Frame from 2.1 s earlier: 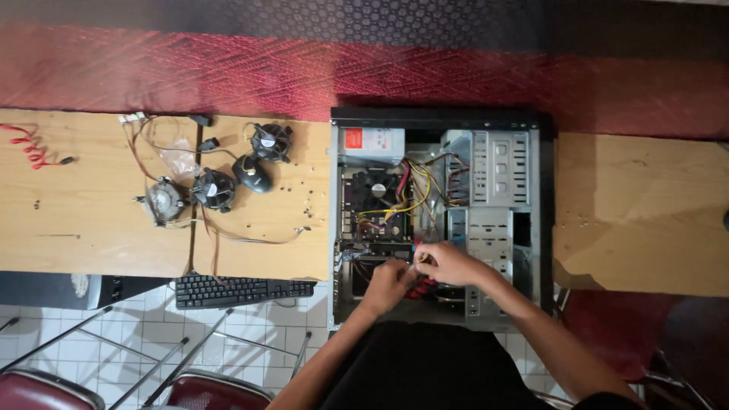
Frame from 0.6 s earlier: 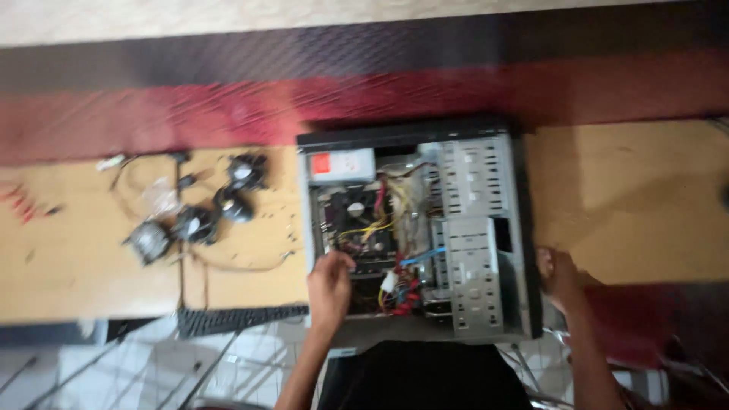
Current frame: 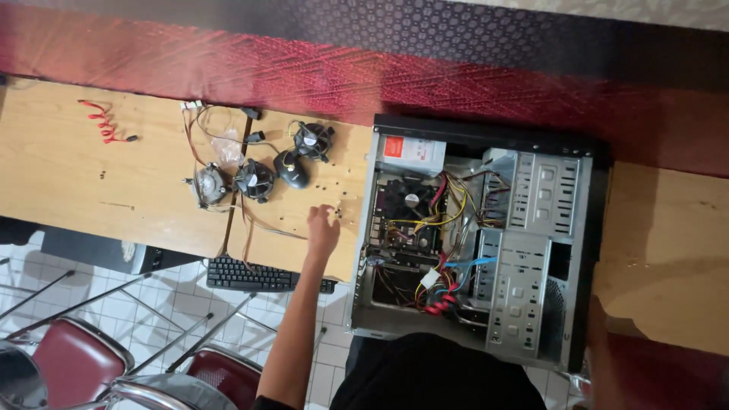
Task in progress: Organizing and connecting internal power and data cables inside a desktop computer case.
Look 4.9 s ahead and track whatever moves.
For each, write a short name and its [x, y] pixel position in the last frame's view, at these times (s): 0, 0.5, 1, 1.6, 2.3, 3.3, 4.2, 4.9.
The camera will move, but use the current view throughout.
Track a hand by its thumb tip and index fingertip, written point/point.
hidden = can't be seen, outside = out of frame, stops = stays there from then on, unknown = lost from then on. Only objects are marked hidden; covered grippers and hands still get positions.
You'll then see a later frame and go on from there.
red and black screwdriver: hidden [627, 302] [469, 256] [460, 249] [450, 257] [542, 306] [540, 348] [526, 345]
small silver screw: hidden hidden hidden [399, 202] [387, 213] [492, 254] hidden hidden
left hand: [335, 220]/[332, 209] [335, 205]/[341, 204] [359, 188]/[359, 179] [364, 194]/[360, 185] [356, 211]/[354, 202] [448, 249]/[451, 242] [467, 321]/[470, 311] [432, 304]/[440, 315]
right hand: [589, 287]/[574, 289] [605, 311]/[610, 313] [479, 289]/[486, 258] [472, 275]/[471, 249] [468, 285]/[466, 257] [549, 336]/[564, 319] [539, 367]/[555, 356] [520, 350]/[545, 359]

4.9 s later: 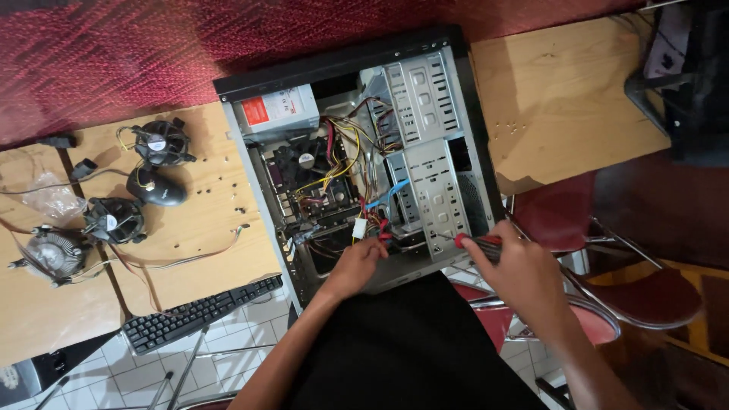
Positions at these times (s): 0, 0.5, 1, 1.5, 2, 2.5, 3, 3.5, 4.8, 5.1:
left hand: [375, 248]/[387, 254] [379, 248]/[391, 254] [419, 238]/[423, 233] [440, 233]/[440, 229] [440, 235]/[444, 227] stops
right hand: [464, 249]/[486, 245] [473, 251]/[471, 231] [475, 253]/[468, 224] [483, 250]/[485, 214] [489, 239]/[492, 217] [480, 251]/[484, 235] [488, 249]/[486, 229] [496, 247]/[490, 213] [487, 255]/[480, 229] [502, 260]/[488, 228]

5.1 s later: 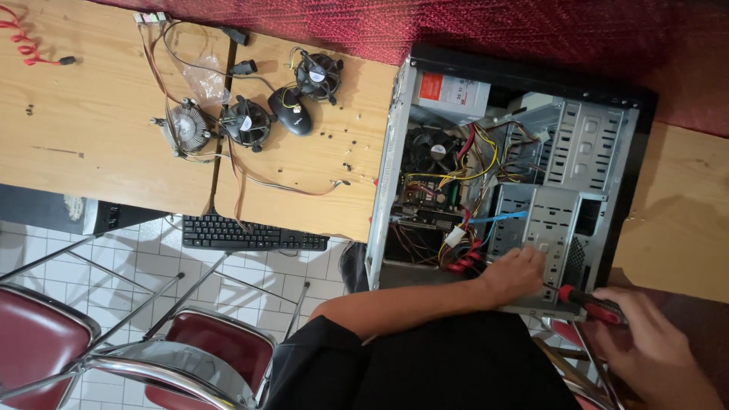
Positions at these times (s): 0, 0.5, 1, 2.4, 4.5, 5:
red and black screwdriver: [572, 295] [623, 306] [589, 283] [537, 263] hidden [616, 278]
small silver screw: hidden hidden hidden [459, 218] hidden [528, 218]
left hand: [528, 277]/[534, 268] [522, 277]/[519, 280] [322, 161]/[317, 160] [447, 222]/[442, 209] unknown
right hand: [598, 335]/[595, 297] [652, 344]/[667, 317] [615, 325]/[635, 295] [566, 304]/[589, 277] unknown

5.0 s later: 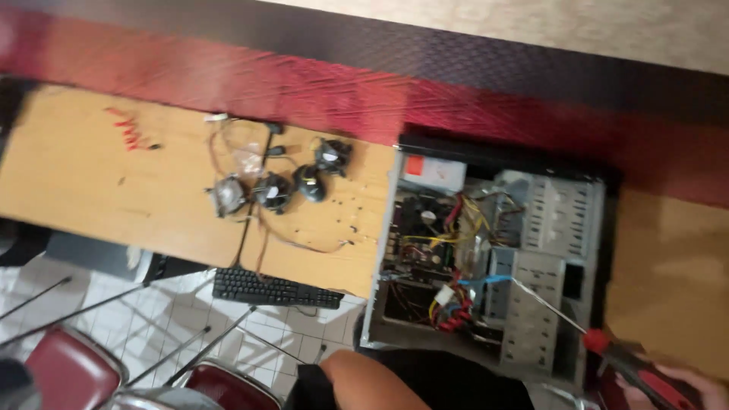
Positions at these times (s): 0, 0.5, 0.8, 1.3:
red and black screwdriver: [598, 342] [601, 363] [594, 380] [554, 361]
small silver screw: [511, 279] [527, 298] hidden hidden
right hand: [641, 378]/[657, 362] [626, 408]/[656, 398] outside/[629, 400] [559, 392]/[573, 365]

